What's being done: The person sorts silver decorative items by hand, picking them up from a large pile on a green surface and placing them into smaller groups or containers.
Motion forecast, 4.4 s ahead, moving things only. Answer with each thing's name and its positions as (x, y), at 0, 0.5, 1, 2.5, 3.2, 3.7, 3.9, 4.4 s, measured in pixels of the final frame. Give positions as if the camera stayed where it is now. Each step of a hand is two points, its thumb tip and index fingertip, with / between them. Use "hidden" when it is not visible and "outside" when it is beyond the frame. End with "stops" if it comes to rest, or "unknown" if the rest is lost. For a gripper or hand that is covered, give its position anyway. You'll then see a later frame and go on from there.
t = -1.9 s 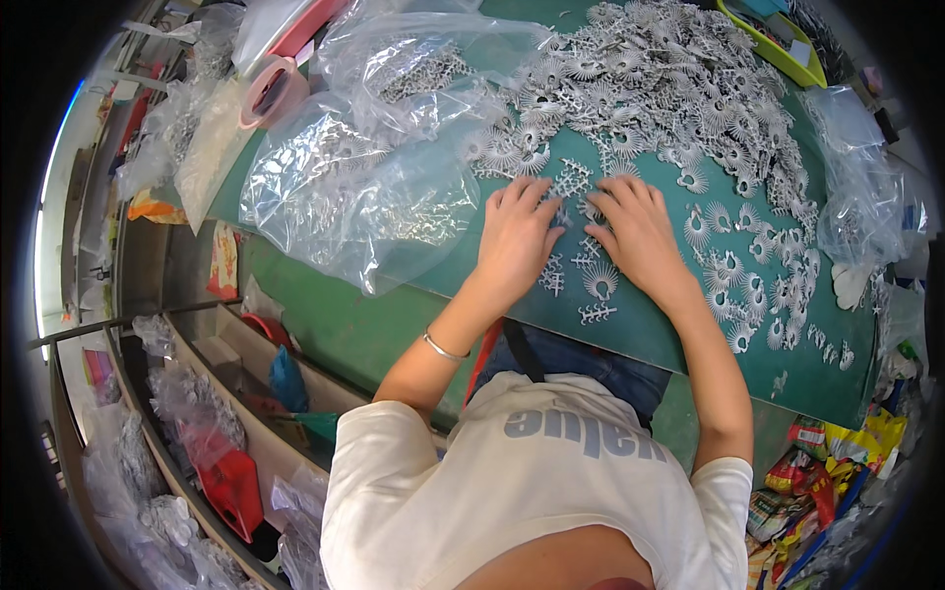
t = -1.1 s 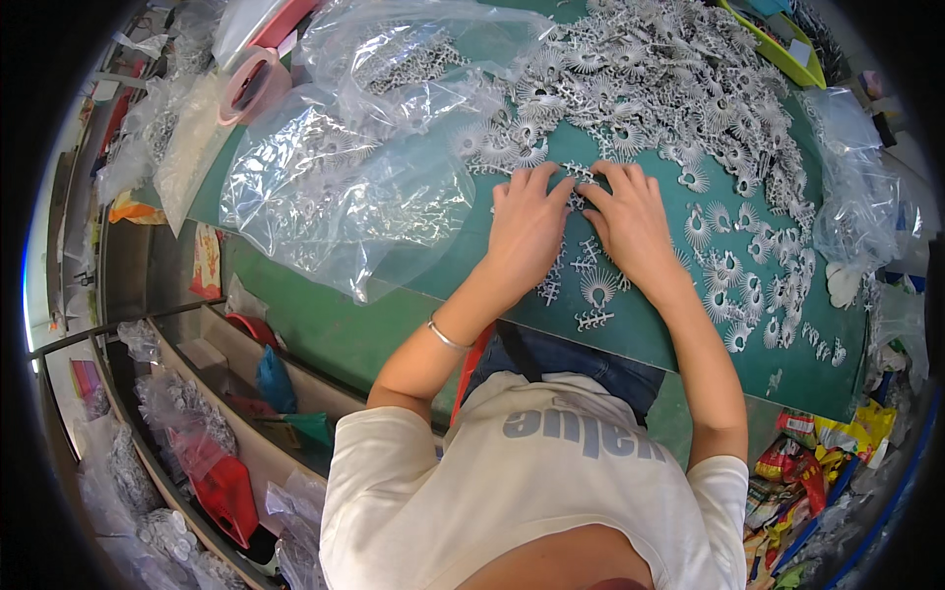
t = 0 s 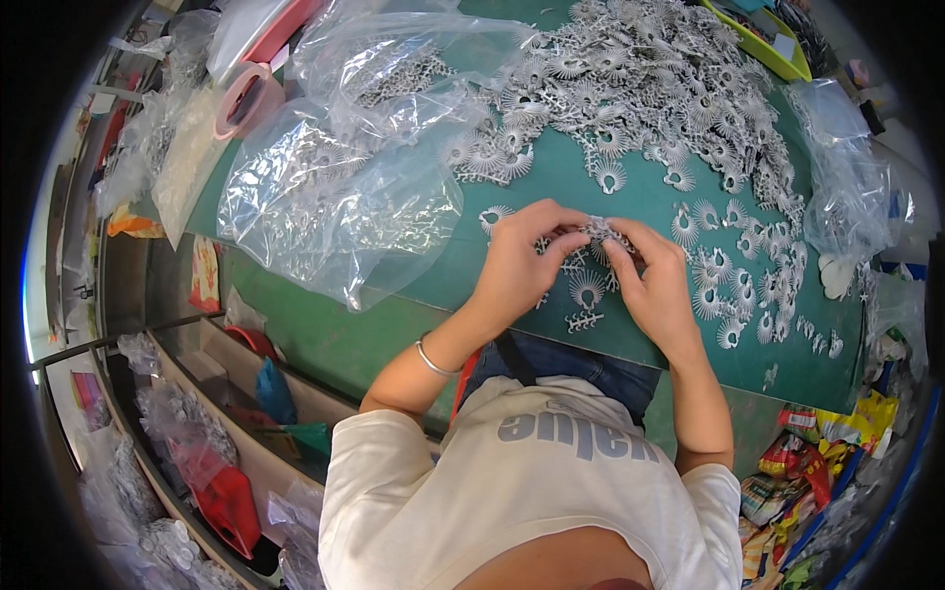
bunch of silver branch ornaments: (594, 229) (562, 237) hidden hidden (450, 277) (493, 246) (488, 257) (480, 276)
small bunch of silver branch ornaments: hidden (630, 234) (648, 243) (631, 238) (536, 250) (653, 231) (672, 249) (570, 270)
left hand: (587, 236)/(585, 225) (562, 236)/(573, 216) (576, 215)/(579, 200) (531, 253)/(547, 235) (423, 256)/(457, 258) (500, 273)/(512, 250) (497, 257)/(504, 244) (467, 252)/(490, 244)
right hand: (611, 239)/(607, 220) (628, 245)/(614, 223) (639, 253)/(630, 235) (602, 226)/(600, 227) (543, 252)/(529, 237) (622, 217)/(622, 211) (646, 234)/(633, 250) (557, 265)/(555, 254)

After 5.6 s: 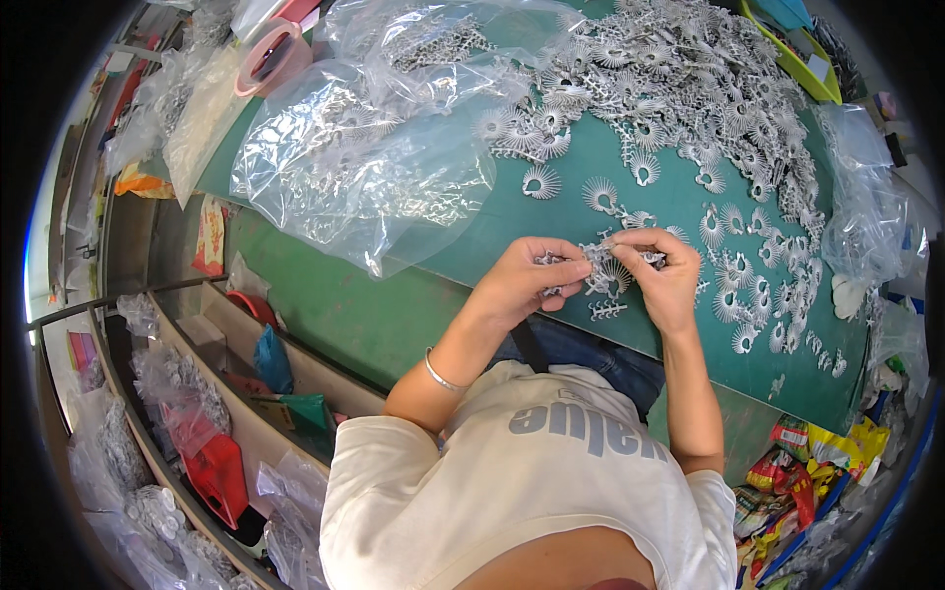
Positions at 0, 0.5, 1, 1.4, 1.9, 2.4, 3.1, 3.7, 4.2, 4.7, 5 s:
bunch of silver branch ornaments: (549, 271) (548, 254) (548, 254) (554, 268) (549, 272) (559, 288) (544, 274) (553, 281) (554, 297) (551, 278) (538, 259)
small bunch of silver branch ornaments: (651, 260) (665, 249) (643, 266) (653, 267) (660, 271) (661, 278) (643, 300) (649, 294) (661, 302) (659, 293) (666, 286)
tangled silver branch ornaments: (598, 254) (596, 244) (592, 241) (604, 254) (610, 268) (612, 269) (601, 278) (608, 273) (614, 286) (612, 273) (597, 245)
left hand: (585, 268)/(586, 272) (582, 242)/(587, 225) (588, 249)/(581, 242) (590, 265)/(590, 252) (589, 274)/(595, 267) (590, 274)/(595, 258) (587, 280)/(589, 279) (582, 281)/(586, 267) (589, 291)/(596, 275) (592, 282)/(596, 269) (576, 254)/(577, 241)
right hand: (616, 248)/(614, 242) (673, 223)/(664, 215) (608, 261)/(607, 242) (616, 262)/(614, 247) (626, 272)/(619, 254) (621, 273)/(617, 254) (608, 289)/(615, 259) (608, 291)/(621, 264) (617, 303)/(619, 301) (621, 289)/(619, 289) (631, 277)/(634, 263)

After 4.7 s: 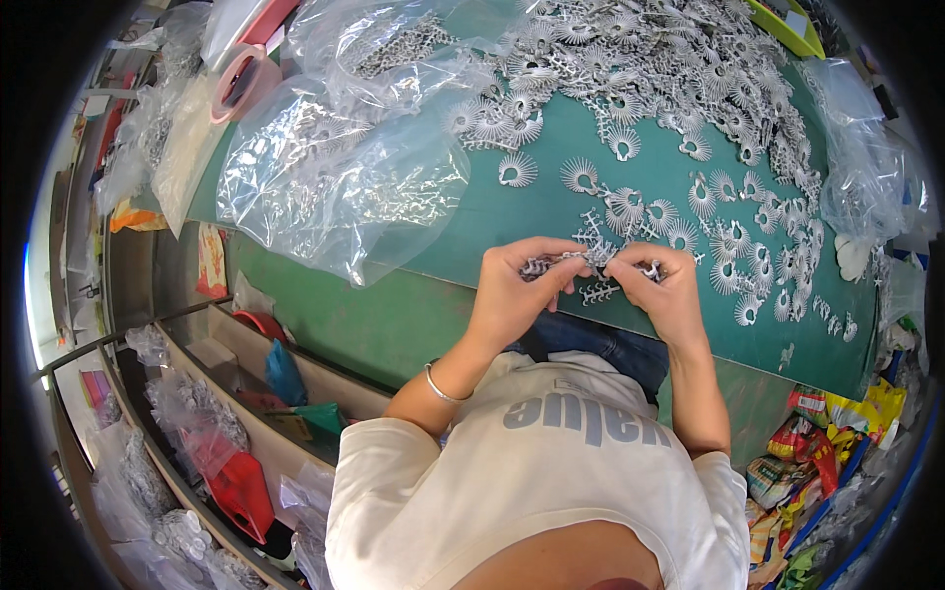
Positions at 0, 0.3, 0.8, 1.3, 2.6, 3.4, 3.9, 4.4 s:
bunch of silver branch ornaments: (536, 267) (522, 248) (500, 239) (534, 273) (630, 277) (635, 288) (622, 284) (623, 285)
small bunch of silver branch ornaments: (650, 271) (657, 263) (703, 273) (742, 283) hidden hidden hidden hidden
tangled silver branch ornaments: (598, 255) (581, 228) (536, 224) stops
left hand: (578, 266)/(581, 253) (559, 239)/(560, 226) (524, 231)/(516, 203) (575, 273)/(583, 253) (636, 246)/(642, 230) (644, 249)/(651, 249) (629, 243)/(640, 244) (629, 245)/(641, 246)
right hand: (609, 271)/(608, 270) (620, 257)/(622, 242) (608, 298)/(609, 280) (767, 263)/(755, 251) (791, 295)/(813, 285) (772, 265)/(781, 261) (837, 328)/(839, 327) (830, 345)/(833, 338)

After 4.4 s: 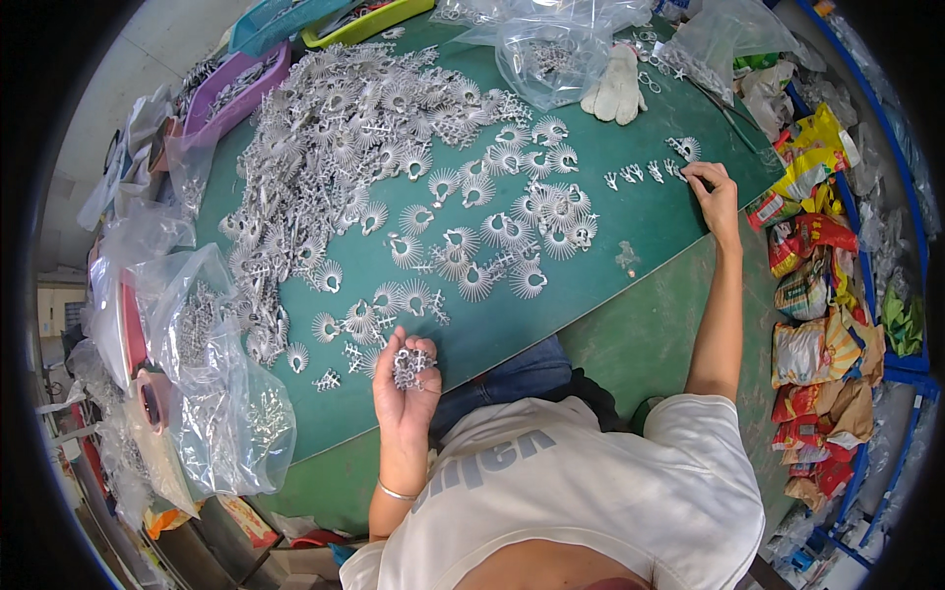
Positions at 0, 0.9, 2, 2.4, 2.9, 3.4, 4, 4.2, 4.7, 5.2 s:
bunch of silver branch ornaments: (411, 367) (425, 370) (427, 366) (427, 366) stops
left hand: (389, 339)/(397, 331) (396, 340)/(411, 354) (401, 335)/(413, 348) stops
right hand: (691, 178)/(687, 170) (445, 206)/(439, 194) (462, 204)/(451, 193) (466, 207)/(450, 196) (462, 212)/(452, 199) (456, 213)/(446, 201) (430, 212)/(418, 209) (415, 228)/(399, 223) (408, 232)/(400, 222) (413, 214)/(410, 202)

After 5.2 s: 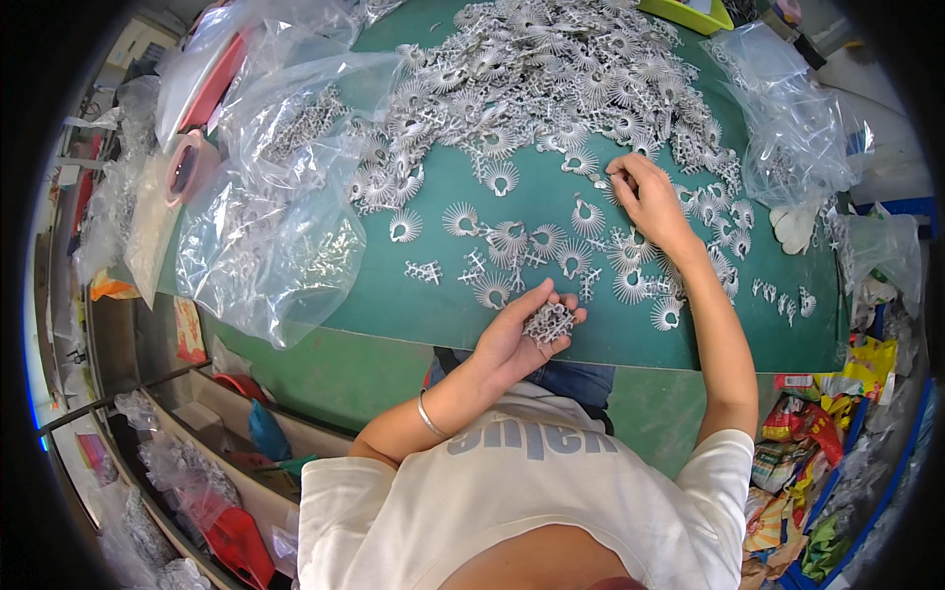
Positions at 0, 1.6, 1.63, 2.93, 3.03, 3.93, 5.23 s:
bunch of silver branch ornaments: (549, 322) (553, 324) (553, 326) (517, 319) (516, 319) (511, 323) (510, 327)
left hand: (542, 279)/(552, 300) (549, 286)/(565, 296) (550, 287)/(567, 295) (518, 283)/(538, 287) (518, 284)/(537, 288) (512, 288)/(534, 292) (511, 292)/(532, 296)
right hand: (608, 186)/(613, 175) (522, 181)/(516, 139) (517, 184)/(510, 142) (605, 159)/(602, 144) (637, 155)/(629, 147) (525, 199)/(523, 175) (567, 195)/(562, 184)

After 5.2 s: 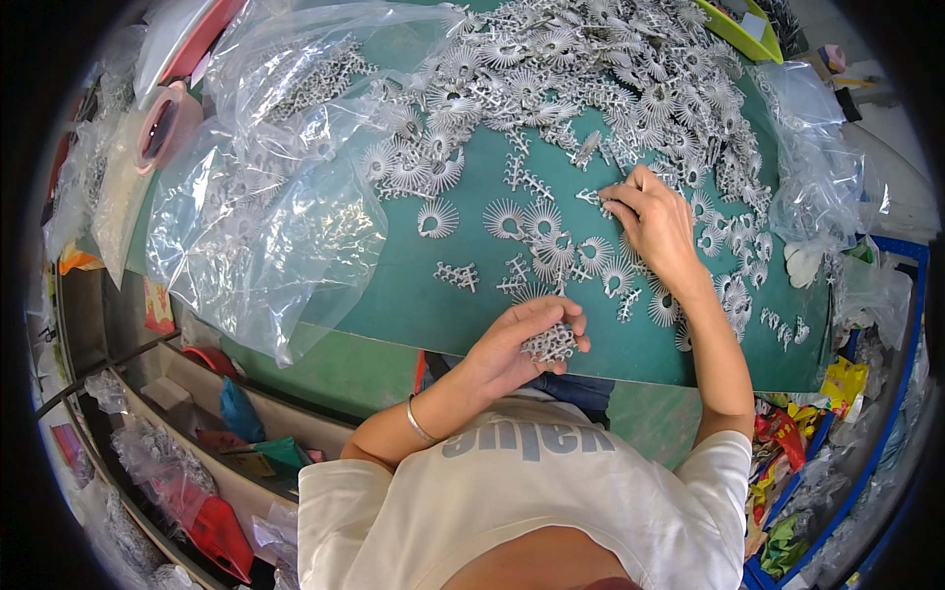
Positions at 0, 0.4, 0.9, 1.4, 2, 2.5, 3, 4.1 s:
bunch of silver branch ornaments: (549, 344) (549, 344) (548, 344) (548, 345) (550, 345) (550, 344) (551, 343) (339, 108)
tiny silver metal piece: (605, 211) (637, 219) (627, 245) (632, 247) (628, 227) hidden hidden hidden
right hand: (612, 204)/(609, 192) (659, 191)/(632, 174) (647, 258)/(609, 197) (652, 247)/(608, 205) (614, 239)/(596, 220) (538, 163)/(546, 117) (595, 133)/(609, 91) (621, 236)/(623, 222)

